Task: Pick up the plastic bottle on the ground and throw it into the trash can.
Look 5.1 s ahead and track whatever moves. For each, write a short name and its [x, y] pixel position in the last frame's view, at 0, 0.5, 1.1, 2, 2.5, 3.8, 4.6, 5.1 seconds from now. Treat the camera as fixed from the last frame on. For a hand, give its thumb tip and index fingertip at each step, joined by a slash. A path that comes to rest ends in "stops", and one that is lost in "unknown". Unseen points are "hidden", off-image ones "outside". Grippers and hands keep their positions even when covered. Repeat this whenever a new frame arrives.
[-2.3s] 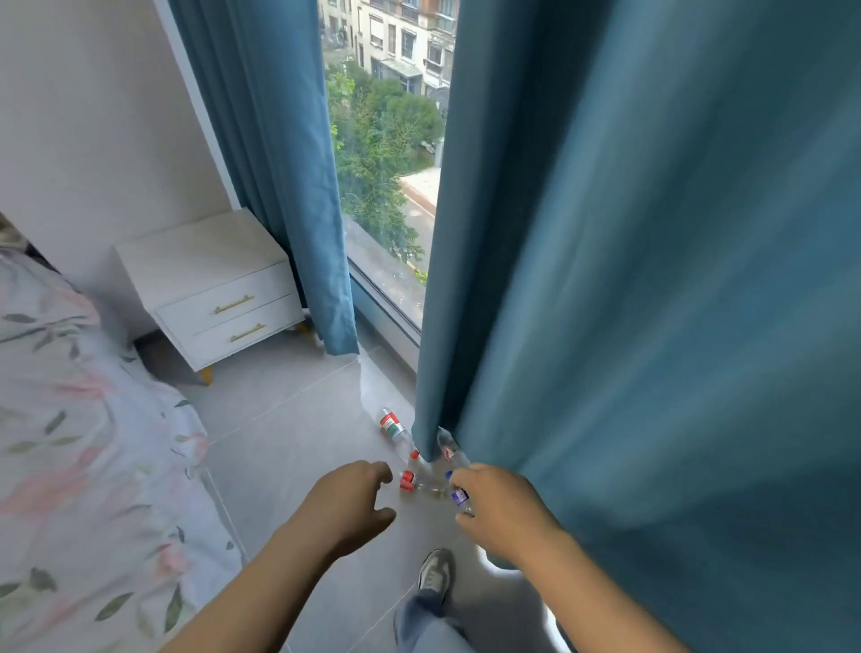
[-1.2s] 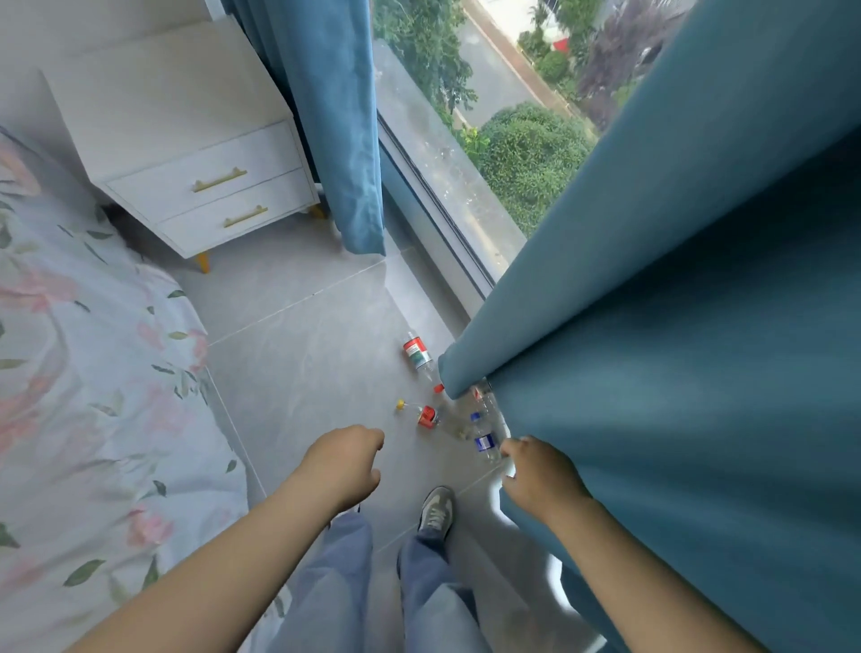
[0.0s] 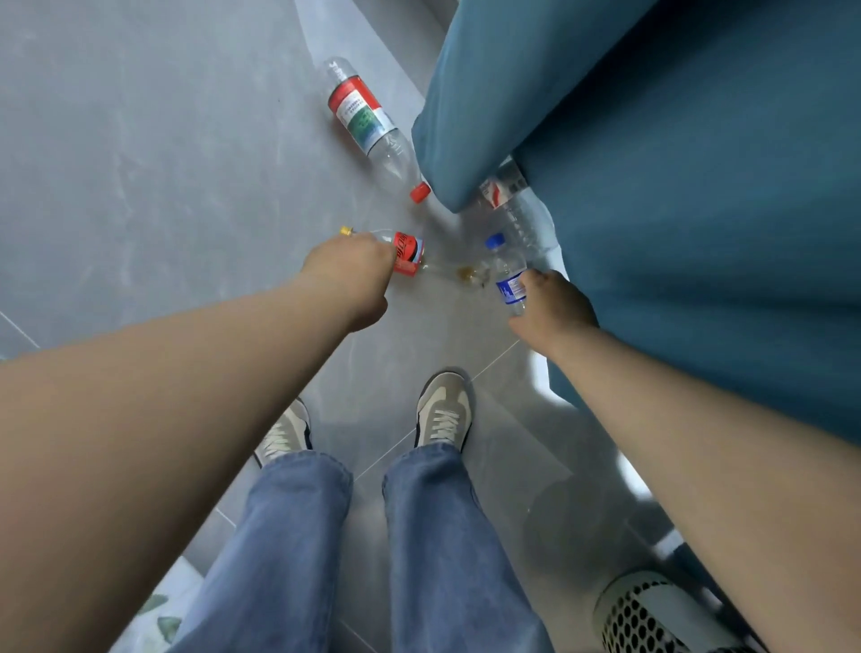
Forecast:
yellow-capped cola bottle with red label: [418, 257] [418, 257] [411, 291] [401, 261] hidden hidden hidden outside
small bottle with blue cap and blue label: [510, 279] [510, 279] [504, 283] [569, 291] hidden hidden hidden outside
left hand: [367, 282]/[372, 264] [413, 298]/[409, 258] [409, 311]/[401, 282] [409, 351]/[328, 255] unknown
right hand: [518, 315]/[523, 289] [512, 322]/[531, 291] [492, 314]/[518, 293] [585, 371]/[666, 331] unknown

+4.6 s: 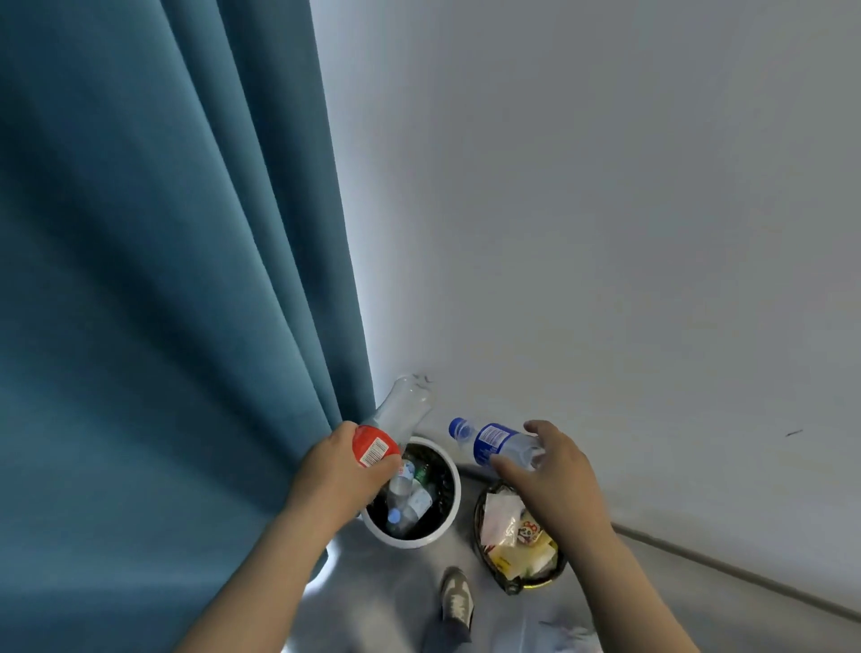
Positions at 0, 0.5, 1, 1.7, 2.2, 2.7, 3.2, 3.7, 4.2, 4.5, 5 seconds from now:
yellow-capped cola bottle with red label: [385, 431] [394, 458] [381, 486] [380, 497] [398, 474] [415, 486] [424, 503] stops
small bottle with blue cap and blue label: [496, 443] [484, 444] [462, 485] [438, 511] [430, 515] [431, 526] stops
left hand: [406, 454]/[372, 442] [413, 464]/[380, 461] [390, 489]/[364, 483] [387, 503]/[368, 496] [400, 485]/[386, 471] [417, 487]/[412, 464] [414, 487]/[412, 484] [405, 498]/[400, 492] [408, 477]/[404, 470] [398, 469]/[390, 467] [358, 472]/[335, 451]
right hand: [495, 457]/[521, 428] [488, 443]/[500, 435] [460, 485]/[472, 478] [433, 510]/[445, 503] [421, 519]/[435, 509] [443, 519]/[443, 515] [439, 516]/[446, 510] [450, 513]/[455, 504] [452, 479]/[451, 470] [450, 455]/[441, 442] [405, 422]/[375, 409]

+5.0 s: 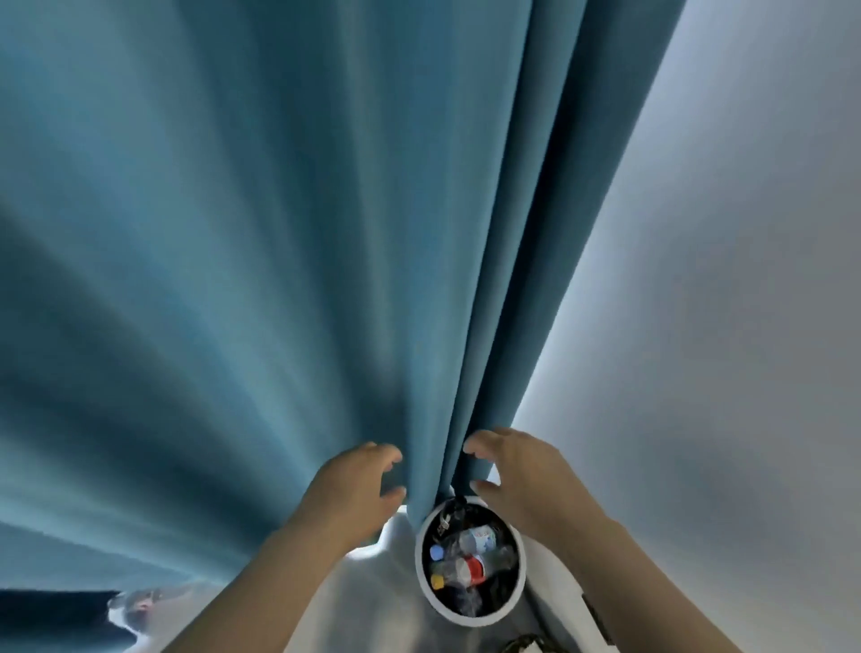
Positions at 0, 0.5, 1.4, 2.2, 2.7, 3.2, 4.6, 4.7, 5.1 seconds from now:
white-capped Wahaha water bottle: hidden hidden [129, 617] [129, 617] [129, 617] [129, 617] [142, 633] stops
left hand: [406, 474]/[405, 443] [25, 628]/[28, 577] outside outside outside outside outside outside outside
right hand: [470, 468]/[456, 436] [116, 561]/[93, 528] outside outside outside outside [158, 642]/[149, 631] stops

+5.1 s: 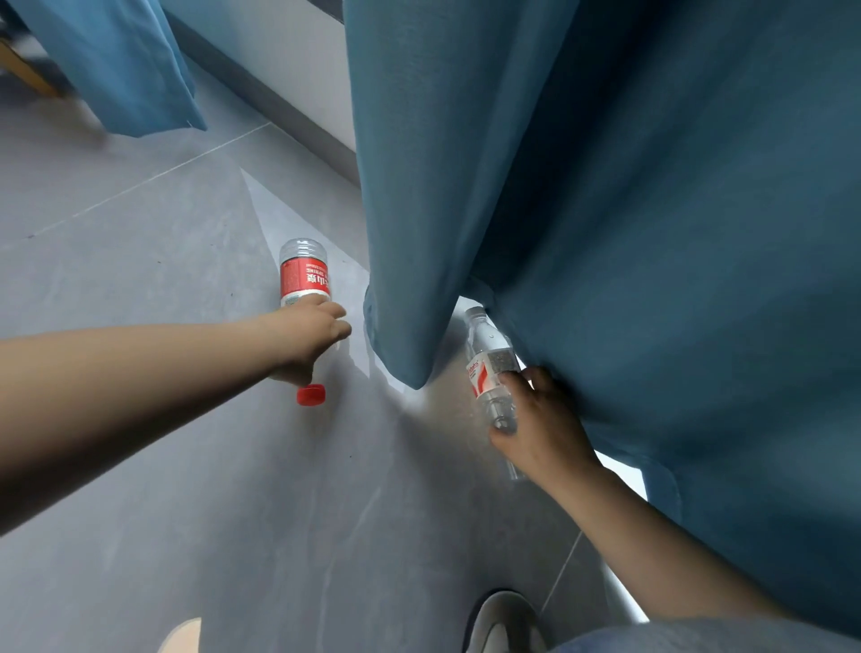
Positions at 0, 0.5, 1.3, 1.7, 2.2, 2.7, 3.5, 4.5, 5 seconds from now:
red-capped water bottle with red and green label: [307, 312] [344, 351] [317, 408] [312, 427] [165, 418] [171, 346] hidden hidden hidden
white-capped Wahaha water bottle: [499, 389] [492, 402] [489, 412] [497, 450] [323, 364] [280, 219] hidden hidden hidden
left hand: [310, 372]/[341, 335] [332, 380]/[385, 341] [328, 430]/[341, 378] [343, 440]/[339, 388] [196, 402]/[142, 395] [143, 270]/[101, 279] unknown
right hand: [494, 429]/[503, 383] [478, 424]/[496, 375] [464, 421]/[505, 346] [480, 471]/[489, 393] [310, 385]/[302, 314] [256, 228]/[275, 194] unknown

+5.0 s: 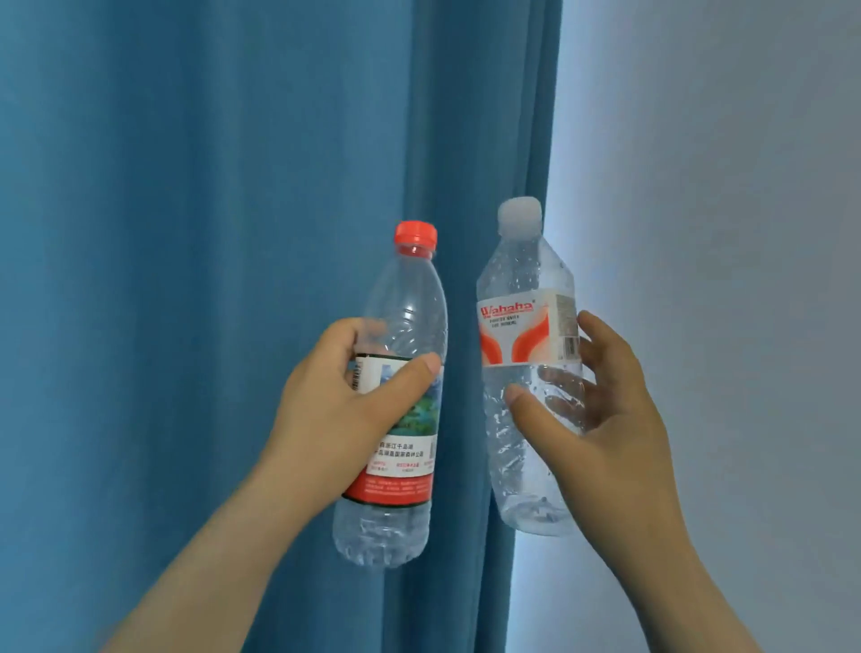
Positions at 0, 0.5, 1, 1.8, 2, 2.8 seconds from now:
red-capped water bottle with red and green label: [397, 400] [535, 415] [572, 548] outside outside outside
white-capped Wahaha water bottle: [533, 373] [625, 421] [656, 568] outside outside outside
left hand: [430, 363]/[404, 337] [556, 397]/[540, 375] [593, 538]/[575, 509] outside outside outside
right hand: [507, 390]/[573, 308] [606, 443]/[652, 387] [641, 581]/[672, 556] outside outside outside

